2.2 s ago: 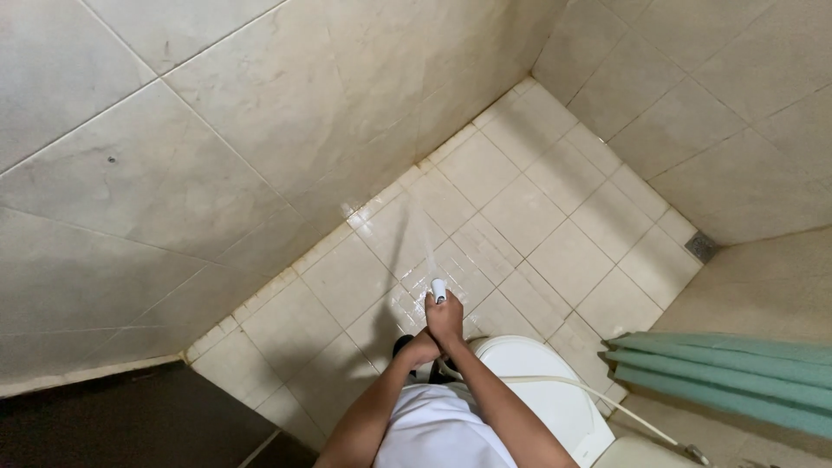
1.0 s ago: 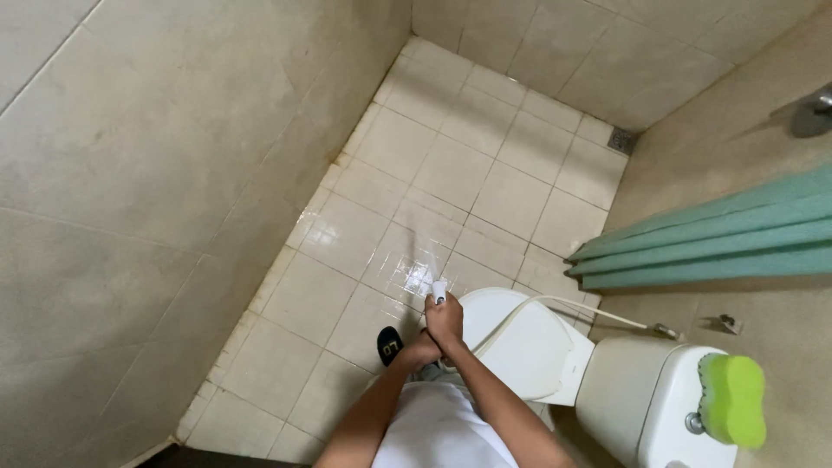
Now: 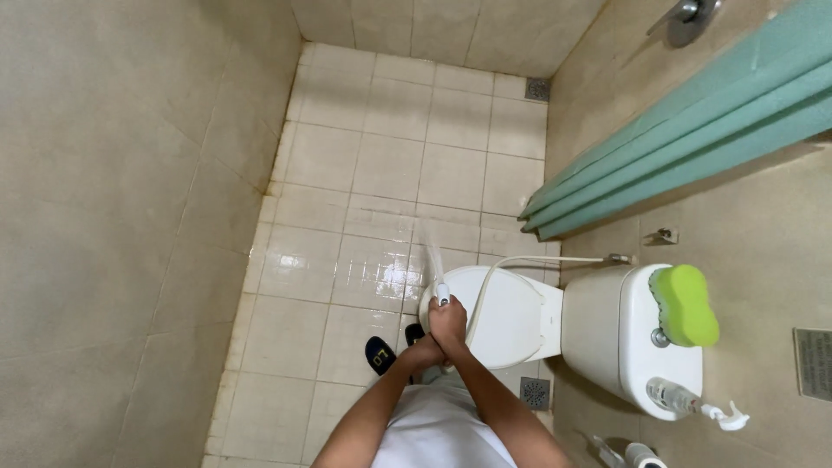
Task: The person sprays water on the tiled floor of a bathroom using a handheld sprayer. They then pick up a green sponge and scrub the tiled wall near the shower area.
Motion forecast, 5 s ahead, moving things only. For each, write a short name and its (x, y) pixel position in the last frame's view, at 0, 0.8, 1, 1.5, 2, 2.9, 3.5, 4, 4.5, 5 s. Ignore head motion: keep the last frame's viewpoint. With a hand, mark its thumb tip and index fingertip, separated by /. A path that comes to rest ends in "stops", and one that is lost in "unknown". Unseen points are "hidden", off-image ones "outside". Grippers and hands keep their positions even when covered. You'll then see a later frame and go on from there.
white handheld bidet sprayer: (442, 295) (475, 304) (453, 296) (366, 304) (325, 331) (353, 324) (396, 314) (438, 303) (469, 305) (454, 300)
left hand: (455, 355)/(455, 352) (473, 363)/(474, 359) (463, 351)/(463, 349) (406, 336)/(409, 335) (378, 348)/(381, 351) (396, 358)/(397, 353) (426, 361)/(427, 361) (458, 355)/(457, 359) (479, 362)/(478, 363) (466, 352)/(467, 353)
right hand: (434, 298)/(438, 305) (467, 305)/(468, 314) (444, 297)/(446, 305) (354, 313)/(364, 312) (316, 344)/(329, 341) (342, 334)/(353, 336) (389, 318)/(396, 325) (431, 307)/(434, 313) (460, 307)/(462, 314) (447, 300)/(451, 308)

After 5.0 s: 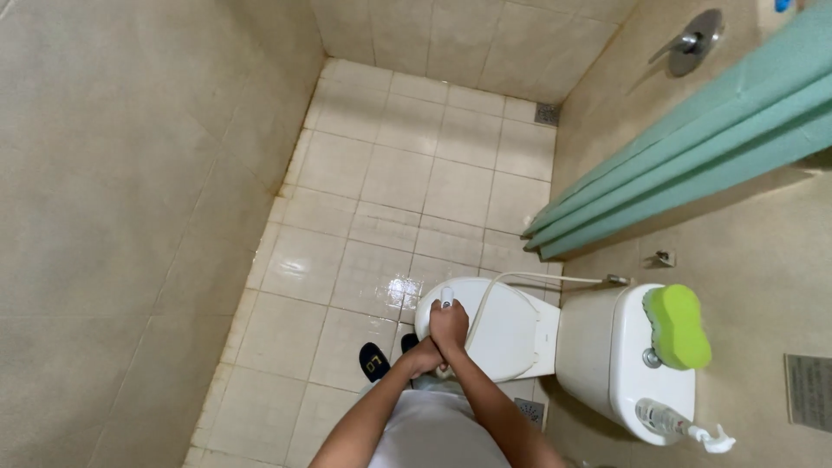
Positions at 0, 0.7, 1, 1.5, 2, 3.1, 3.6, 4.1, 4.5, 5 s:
white handheld bidet sprayer: (446, 300) (364, 305) (332, 328) (315, 351) (332, 341) (379, 321) (397, 314) (399, 281) (409, 239) (441, 195)
left hand: (454, 353)/(455, 354) (404, 336)/(406, 341) (383, 346)/(384, 348) (367, 365)/(370, 367) (379, 369)/(380, 372) (406, 370)/(408, 367) (415, 365)/(418, 362) (420, 331)/(421, 330) (426, 286)/(428, 286) (446, 246)/(447, 244)
right hand: (438, 300)/(442, 308) (354, 312)/(362, 313) (323, 338)/(333, 339) (306, 361)/(319, 359) (322, 351)/(333, 352) (366, 327)/(375, 333) (383, 318)/(389, 324) (385, 285)/(392, 293) (395, 236)/(400, 245) (428, 185)/(431, 194)

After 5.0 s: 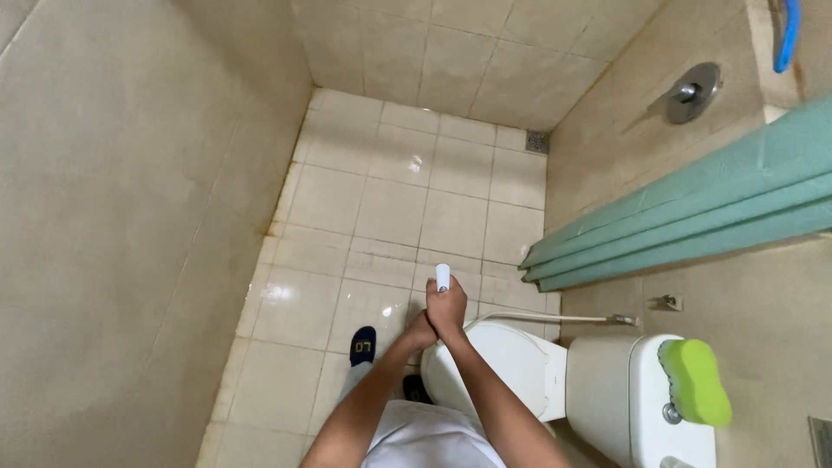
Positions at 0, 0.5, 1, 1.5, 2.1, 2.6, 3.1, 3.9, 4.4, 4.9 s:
white handheld bidet sprayer: (443, 278) (513, 266) (591, 277) (662, 308) (696, 324) (734, 327) (760, 338) (725, 338) (734, 334) (748, 336)
left hand: (450, 326)/(450, 322) (494, 320)/(499, 308) (541, 323)/(547, 313) (603, 336)/(611, 327) (613, 340)/(626, 337) (650, 333)/(649, 333) (688, 342)/(692, 346) (659, 339)/(666, 337) (681, 331)/(690, 338) (709, 325)/(718, 331)
right hand: (431, 278)/(434, 286) (500, 262)/(501, 271) (580, 271)/(580, 273) (639, 301)/(636, 308) (680, 314)/(678, 322) (706, 318)/(702, 326) (719, 332)/(727, 341) (711, 344)/(726, 336) (694, 341)/(706, 337) (687, 347)/(695, 349)

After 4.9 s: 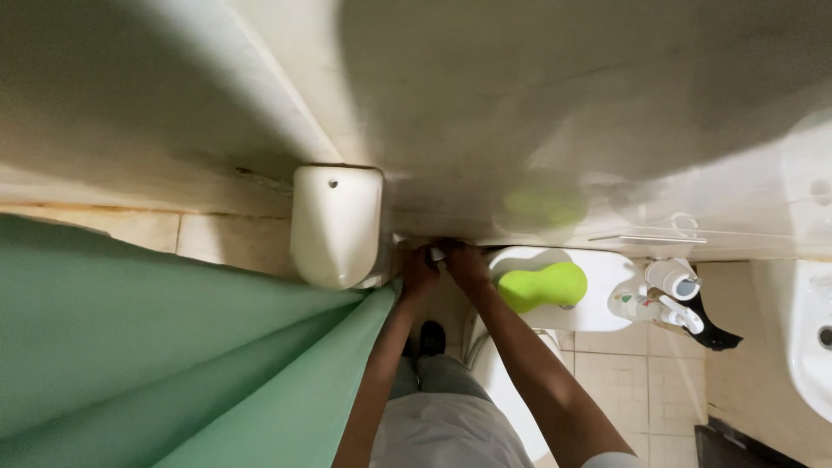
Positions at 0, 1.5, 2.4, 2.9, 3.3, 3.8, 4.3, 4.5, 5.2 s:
white handheld bidet sprayer: (435, 256) (454, 259) (454, 259) (454, 259) (454, 259) (454, 259) (454, 259) (454, 259) hidden
green sponge: (542, 287) (564, 280) (540, 277) (527, 277) (491, 277) (459, 299) (400, 328) (347, 336) (233, 399)
left hand: (421, 271)/(427, 255) (563, 308)/(564, 274) (538, 307)/(541, 270) (521, 307)/(527, 270) (481, 307)/(482, 272) (447, 334)/(446, 300) (385, 361)/(378, 336) (335, 377)/(321, 356) (230, 448)/(203, 444)
right hand: (445, 263)/(446, 247) (594, 311)/(593, 274) (571, 298)/(556, 266) (559, 296)/(543, 262) (517, 297)/(499, 268) (475, 323)/(461, 294) (410, 364)/(387, 334) (350, 366)/(323, 350) (218, 431)/(182, 440)

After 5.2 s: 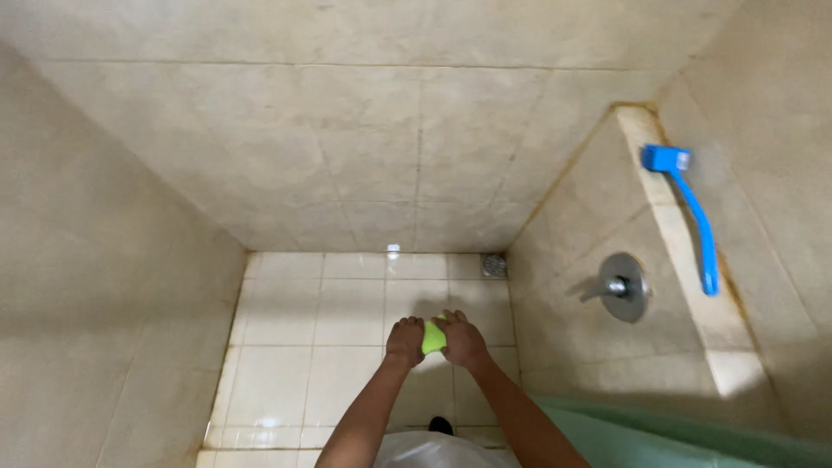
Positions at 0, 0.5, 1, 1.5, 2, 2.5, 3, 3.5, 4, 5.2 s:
green sponge: (433, 335) (415, 287) (437, 212) (462, 155) (492, 25) outside outside outside outside outside
left hand: (417, 355)/(417, 328) (403, 305)/(402, 277) (424, 226)/(425, 203) (450, 173)/(451, 142) (471, 53)/(475, 3) outside outside outside outside (494, 29)/outside
right hand: (444, 349)/(434, 319) (423, 292)/(413, 271) (445, 218)/(439, 195) (474, 160)/(468, 137) (501, 51)/(500, 5) outside outside outside outside (525, 26)/outside

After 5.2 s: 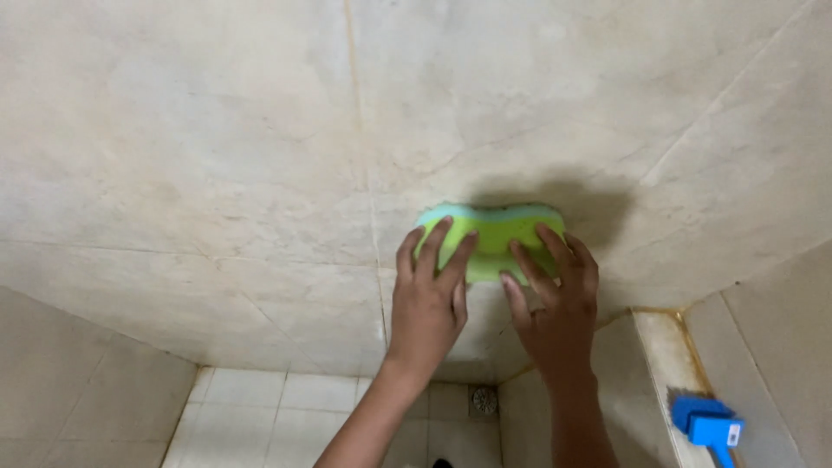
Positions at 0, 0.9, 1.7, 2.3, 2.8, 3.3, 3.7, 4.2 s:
green sponge: (491, 242) (496, 239) (534, 236) (545, 232) (548, 237) (532, 239) (519, 248) (493, 258)
left hand: (461, 277)/(474, 236) (466, 266)/(481, 236) (504, 263)/(519, 235) (518, 260)/(531, 235) (517, 262)/(535, 236) (501, 262)/(515, 238) (490, 268)/(503, 244) (462, 281)/(474, 256)
right hand: (505, 278)/(514, 246) (526, 260)/(532, 235) (563, 257)/(572, 230) (576, 257)/(586, 227) (578, 262)/(590, 235) (560, 264)/(571, 239) (547, 272)/(559, 244) (522, 281)/(531, 253)

